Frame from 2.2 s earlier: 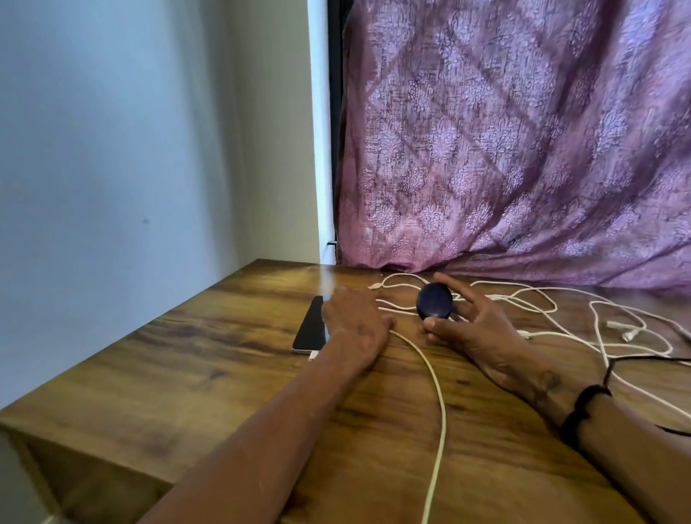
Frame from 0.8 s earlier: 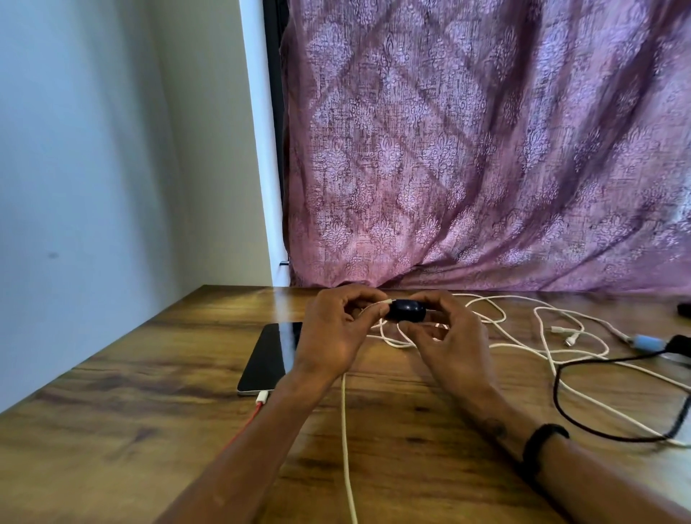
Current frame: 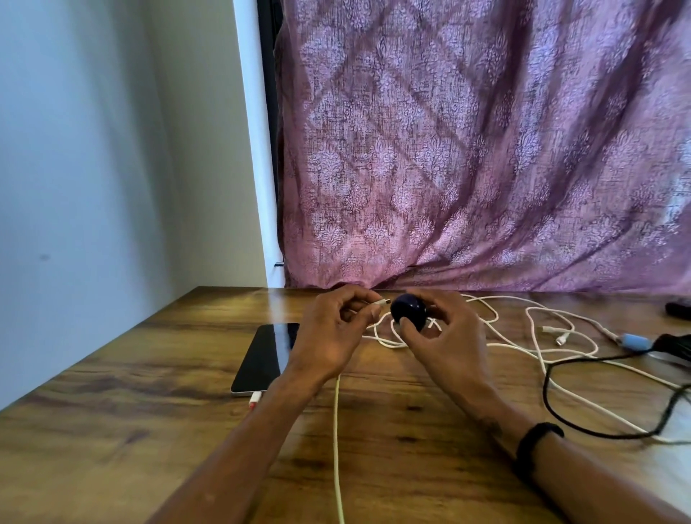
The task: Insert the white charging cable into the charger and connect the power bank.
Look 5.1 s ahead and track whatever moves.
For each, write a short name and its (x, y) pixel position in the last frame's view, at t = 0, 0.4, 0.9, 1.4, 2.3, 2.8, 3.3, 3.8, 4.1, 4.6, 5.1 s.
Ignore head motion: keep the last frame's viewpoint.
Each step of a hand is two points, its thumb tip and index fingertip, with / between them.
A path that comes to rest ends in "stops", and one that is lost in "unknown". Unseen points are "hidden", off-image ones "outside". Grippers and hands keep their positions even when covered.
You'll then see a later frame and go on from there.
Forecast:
dark blue oval charging case: (408, 311) (410, 308) (413, 312) (414, 306) (397, 292) (391, 324) (353, 364) stops
white charging cable: (336, 421) (336, 425) (335, 426) (353, 426) (350, 415) (302, 462) outside outside stops
left hand: (378, 307)/(381, 296) (382, 308)/(385, 298) (385, 312)/(387, 300) (389, 316)/(394, 324) (380, 313)/(379, 309) (391, 350)/(382, 337) (350, 403)/(349, 385) (177, 489)/(189, 462) outside outside outside
right hand: (398, 320)/(407, 291) (396, 321)/(408, 295) (394, 323)/(404, 296) (411, 323)/(415, 301) (412, 309)/(410, 275) (387, 339)/(393, 321) (352, 382)/(351, 365) (246, 431)/(251, 412) outside outside outside

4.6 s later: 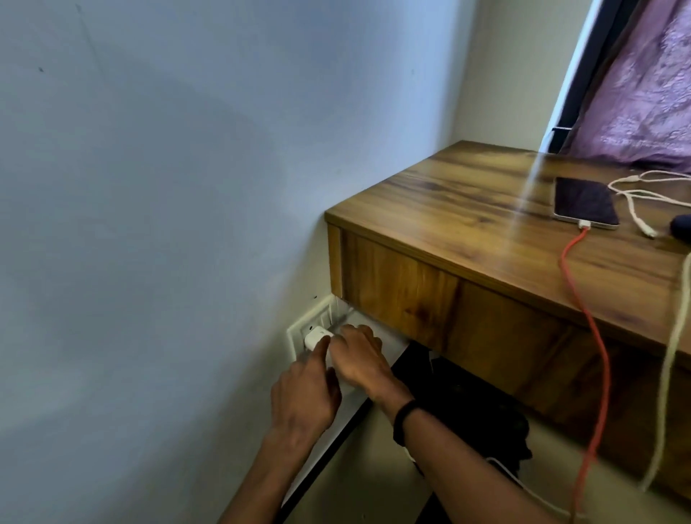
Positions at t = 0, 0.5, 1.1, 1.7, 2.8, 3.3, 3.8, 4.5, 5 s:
dark blue oval charging case: (683, 228) (683, 228) (683, 228) (683, 228) outside outside outside stops
black smartphone: (584, 202) (584, 202) (584, 202) (584, 202) (584, 202) (584, 202) (586, 197) (626, 147) (638, 137)
left hand: (331, 368)/(328, 328) (317, 370)/(312, 331) (342, 362)/(319, 332) (415, 278)/(405, 243) (576, 156)/(561, 183) (555, 138)/(551, 171) (576, 143)/(557, 177) (594, 96)/(602, 122) (596, 93)/(600, 120)
right hand: (336, 337)/(335, 340) (331, 332)/(331, 335) (362, 340)/(367, 350) (404, 276)/(383, 258) outside outside (628, 220)/(630, 195) (620, 211)/(625, 203) (623, 208)/(631, 187)

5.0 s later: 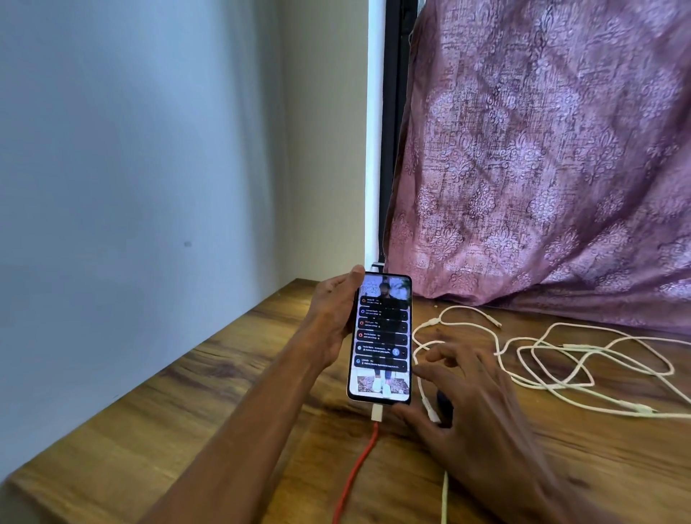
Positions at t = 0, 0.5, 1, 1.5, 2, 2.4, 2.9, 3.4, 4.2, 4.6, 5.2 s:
dark blue oval charging case: (445, 406) (445, 406) (445, 406) (445, 406) (463, 410) (465, 430) (470, 410) (478, 370) (458, 338) (472, 337) (475, 333)
black smartphone: (381, 337) (383, 340) (377, 347) (373, 377) (390, 403) stops
left hand: (360, 268)/(376, 287) (367, 273)/(385, 290) (358, 286)/(372, 300) (356, 310)/(351, 336) (367, 325)/(347, 337) (418, 339)/(424, 337) (432, 412)/(464, 375) (460, 397)/(474, 335) (438, 349)/(456, 319) (452, 326)/(471, 312) (449, 332)/(470, 324)
right hand: (396, 409)/(407, 369) (387, 417)/(408, 324) (390, 419)/(413, 330) (423, 418)/(437, 347) (467, 406)/(465, 379) (490, 454)/(456, 398) (494, 416)/(464, 388) (496, 377)/(485, 356) (482, 397)/(483, 320) (492, 358)/(491, 311) (501, 362)/(489, 324)

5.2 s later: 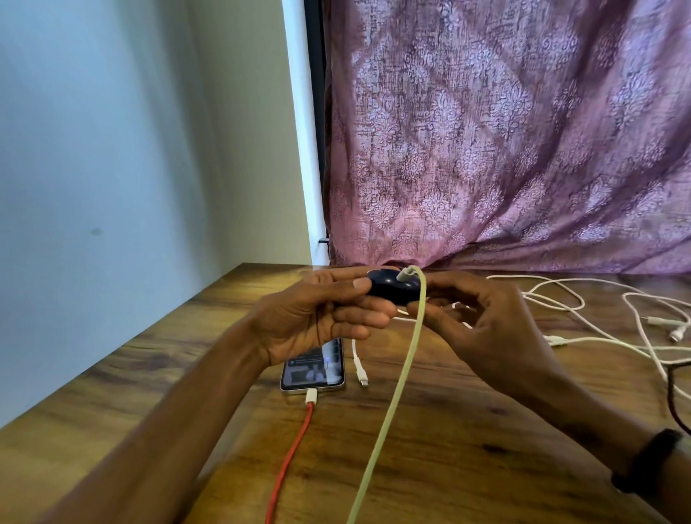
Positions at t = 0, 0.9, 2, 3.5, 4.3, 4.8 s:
dark blue oval charging case: (395, 286) (399, 304) (401, 343) (300, 350) stops
white charging cable: (396, 398) (396, 398) (396, 398) (396, 398) outside outside
black smartphone: (313, 361) (313, 361) (313, 361) (242, 345) (255, 338) (255, 338)
left hand: (368, 288)/(394, 279) (375, 301)/(397, 284) (406, 350)/(415, 307) (243, 370)/(200, 320) outside outside
right hand: (419, 310)/(410, 277) (411, 324)/(409, 283) (403, 366)/(403, 300) (296, 372)/(303, 326) (297, 386)/(288, 336) (295, 381)/(291, 331)

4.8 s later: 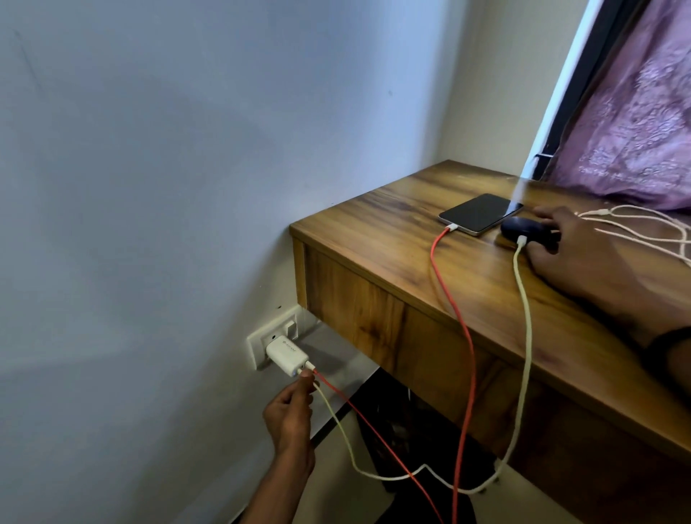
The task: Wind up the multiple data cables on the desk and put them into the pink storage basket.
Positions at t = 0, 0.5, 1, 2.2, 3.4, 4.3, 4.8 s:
white charging cable: (513, 445) (526, 263) stops
white data cable: (642, 225) (642, 225) (642, 225) outside outside outside outside
left hand: (310, 375)/(315, 381) (373, 310)/(364, 317) (644, 240)/(615, 229) outside outside outside outside
right hand: (526, 248)/(531, 211) (547, 248)/(554, 209) outside outside outside outside outside

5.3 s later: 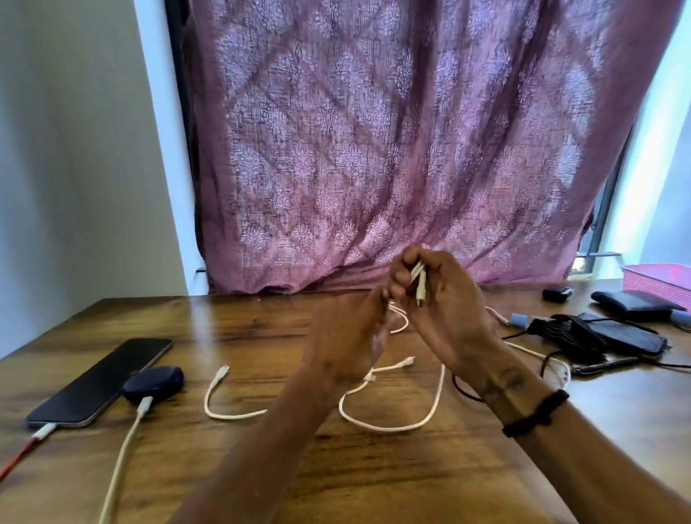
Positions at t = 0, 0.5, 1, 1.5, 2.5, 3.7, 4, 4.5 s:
white data cable: (415, 281) (400, 318) (409, 298) (412, 306) (403, 311) outside outside outside
pink storage basket: (662, 284) (662, 284) (662, 284) (662, 284) (662, 284) (662, 284) (686, 292) (652, 248)
left hand: (395, 315)/(386, 301) (412, 300)/(393, 295) (388, 304)/(407, 301) (400, 304)/(398, 320) (398, 302)/(399, 305) (671, 287)/(672, 281) (633, 280)/(636, 277) (583, 227)/(586, 247)
right hand: (417, 251)/(404, 261) (391, 282)/(391, 342) (412, 256)/(442, 303) (411, 268)/(440, 312) (400, 276)/(412, 307) outside outside outside

